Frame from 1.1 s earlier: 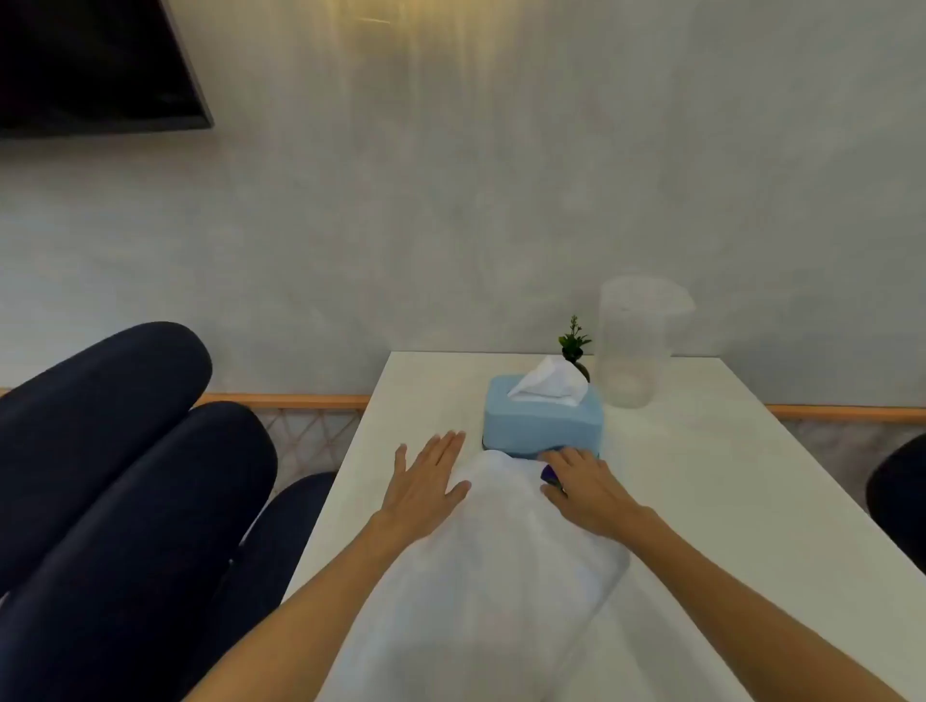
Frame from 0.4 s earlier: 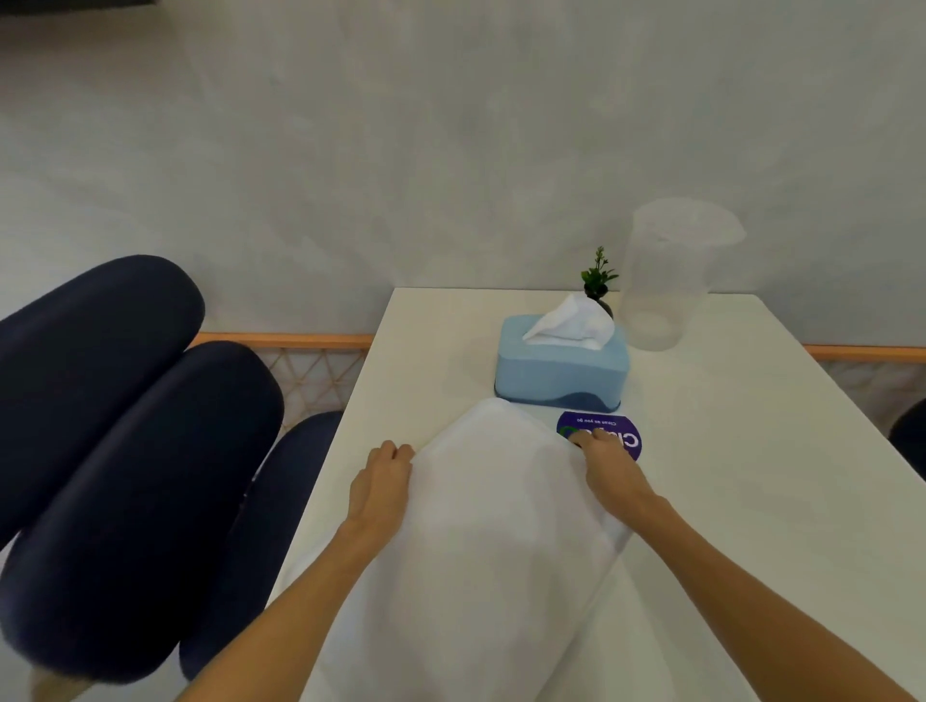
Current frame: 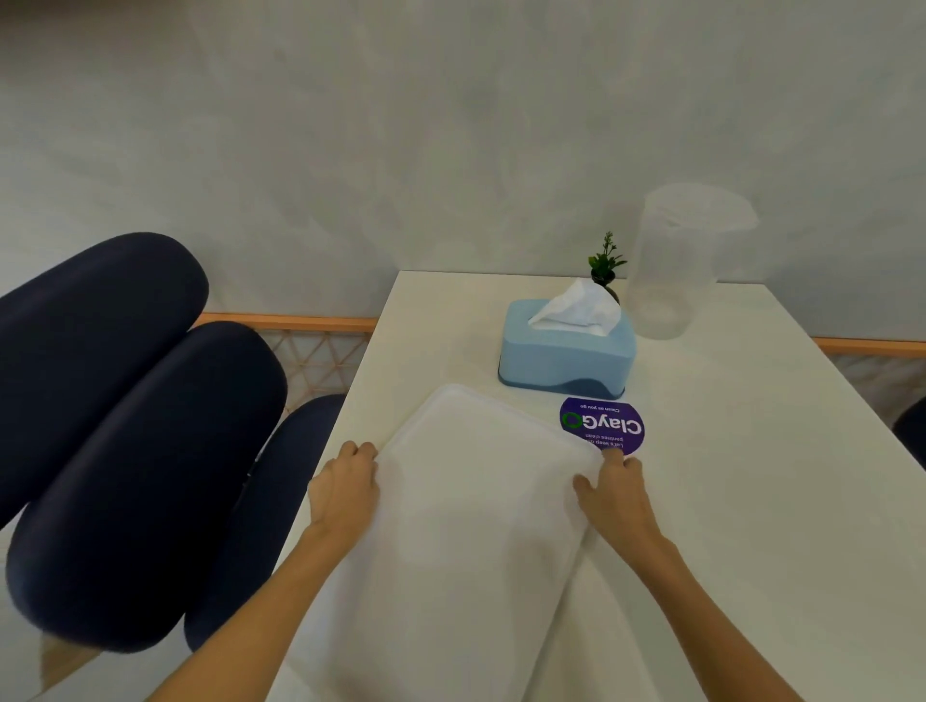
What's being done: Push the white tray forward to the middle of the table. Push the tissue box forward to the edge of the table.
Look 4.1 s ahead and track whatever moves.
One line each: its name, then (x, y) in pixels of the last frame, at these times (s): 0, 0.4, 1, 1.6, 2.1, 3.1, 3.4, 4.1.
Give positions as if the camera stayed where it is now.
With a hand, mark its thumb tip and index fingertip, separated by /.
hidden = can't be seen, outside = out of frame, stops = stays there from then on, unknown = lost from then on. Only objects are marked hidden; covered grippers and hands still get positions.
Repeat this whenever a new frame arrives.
white plastic tray: (446, 543) (431, 533) (429, 513) (442, 524) stops
light blue tissue box: (567, 344) (567, 344) (567, 344) (567, 344) (566, 343) (467, 276) (448, 282) (440, 276)
left hand: (367, 458)/(367, 454) (332, 474)/(332, 476) (319, 474)/(320, 481) (438, 358)/(430, 349) (531, 318)/(516, 332) (424, 264)/(424, 269) (408, 265)/(408, 274) (402, 262)/(404, 271)
right hand: (580, 479)/(603, 456) (552, 475)/(548, 477) (536, 453)/(537, 451) (617, 377)/(631, 366) (620, 329)/(632, 340) (507, 263)/(514, 273) (481, 267)/(491, 282) (472, 259)/(485, 272)

